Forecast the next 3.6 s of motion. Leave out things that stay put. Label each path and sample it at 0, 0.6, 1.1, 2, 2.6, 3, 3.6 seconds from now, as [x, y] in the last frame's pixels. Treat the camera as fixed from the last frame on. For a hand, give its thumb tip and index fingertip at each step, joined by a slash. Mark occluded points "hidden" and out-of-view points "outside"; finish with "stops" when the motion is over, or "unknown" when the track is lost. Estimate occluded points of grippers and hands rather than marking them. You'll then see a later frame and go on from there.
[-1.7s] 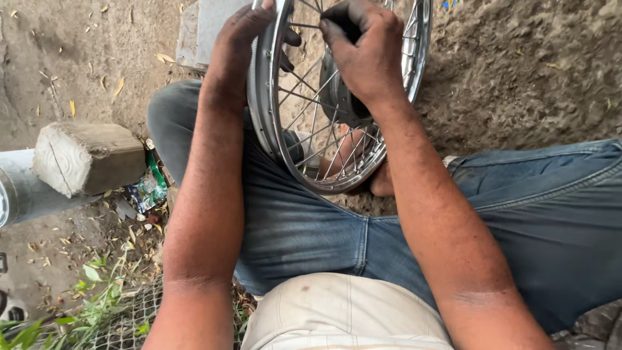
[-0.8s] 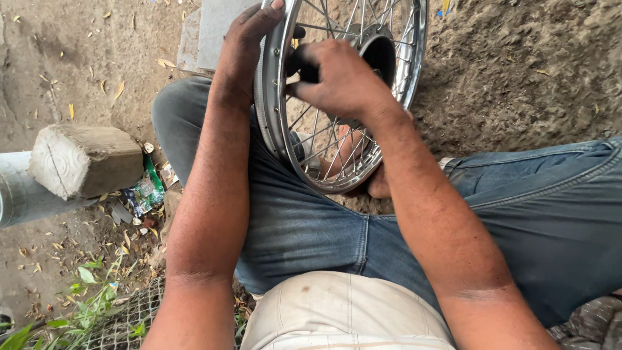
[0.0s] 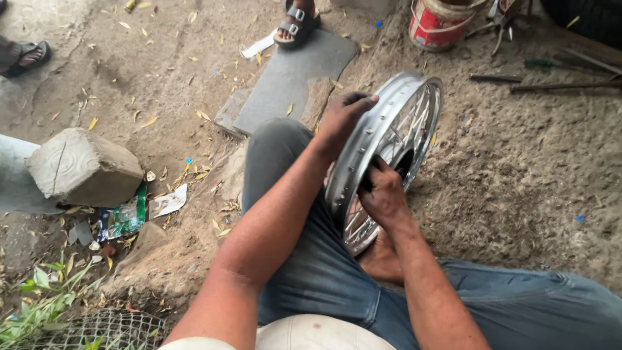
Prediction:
left hand: [372, 102]/[375, 103] [399, 142]/[397, 126] [383, 135]/[384, 133] [359, 121]/[355, 126] [406, 135]/[402, 125] [368, 111]/[367, 107] [377, 105]/[379, 105]
right hand: [359, 179]/[357, 165] [411, 145]/[397, 141] [380, 139]/[384, 134] [349, 168]/[353, 167] [417, 134]/[403, 127] [398, 137]/[396, 129] [405, 129]/[403, 127]

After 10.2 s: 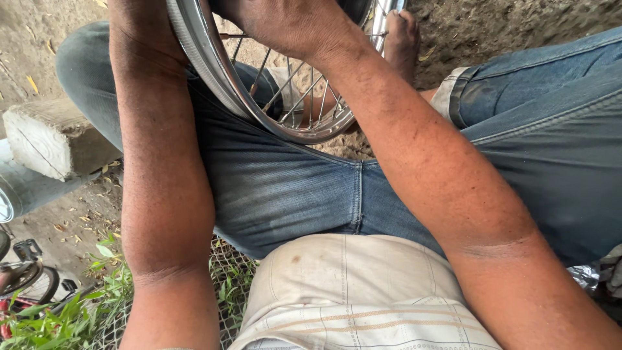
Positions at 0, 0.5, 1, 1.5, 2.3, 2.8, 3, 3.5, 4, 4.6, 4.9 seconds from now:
silver spoked wheel rim with hub: hidden [280, 25] [268, 3] [271, 2] [244, 13] [255, 5] [262, 10] outside [257, 27] outside outside

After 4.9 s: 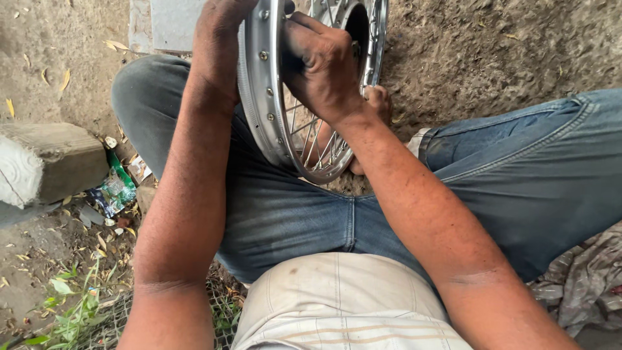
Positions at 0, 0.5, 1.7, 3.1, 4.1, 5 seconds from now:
silver spoked wheel rim with hub: [316, 60] [312, 61] [318, 78] [295, 92] [321, 100] [437, 79]
left hand: outside outside [309, 14]/outside [286, 43]/[292, 8] [305, 91]/[302, 69] [551, 65]/[563, 59]
right hand: [267, 52]/[264, 42] [279, 81]/[283, 73] [315, 48]/[308, 41] [288, 75]/[285, 61] [325, 76]/[334, 59] outside

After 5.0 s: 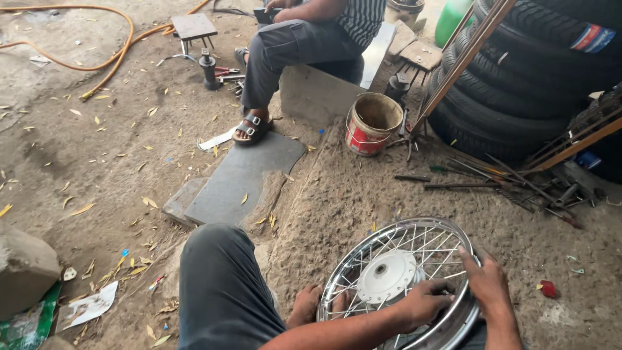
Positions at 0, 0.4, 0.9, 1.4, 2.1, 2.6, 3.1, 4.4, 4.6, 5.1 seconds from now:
silver spoked wheel rim with hub: [400, 287] [397, 279] [399, 277] [396, 279] [393, 282] [387, 284] [389, 283] [384, 280] [380, 278] [365, 280]
left hand: [455, 296]/[459, 296] [460, 293]/[466, 299] [448, 300]/[459, 292] [444, 303]/[459, 292] [429, 290]/[427, 299] [428, 270]/[436, 285] [429, 291]/[429, 297] [419, 301]/[425, 302] [429, 305]/[418, 310] [398, 250]/[384, 275]
right hand: [460, 246]/[471, 243] [467, 245]/[471, 244] [463, 238]/[469, 234] [459, 238]/[466, 236] [439, 240]/[459, 228] [441, 244]/[444, 233] [453, 242]/[447, 234] [443, 238]/[443, 232] [438, 239]/[441, 232] [436, 241]/[441, 228]

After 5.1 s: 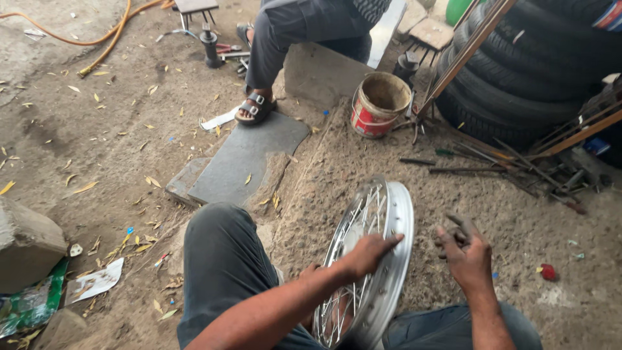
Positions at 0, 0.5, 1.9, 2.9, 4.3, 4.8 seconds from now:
silver spoked wheel rim with hub: [365, 264] [374, 256] [389, 269] [377, 257] [378, 258] [388, 256]
left hand: [400, 237]/[385, 260] [399, 262]/[387, 238] [439, 275]/[444, 280] [409, 229]/[419, 237] [428, 255]/[441, 254] [424, 275]/[431, 270]
right hand: [438, 230]/[444, 217] [412, 255]/[411, 244] [457, 240]/[452, 245] [426, 228]/[431, 225] [446, 233]/[445, 233] [456, 235]/[451, 236]

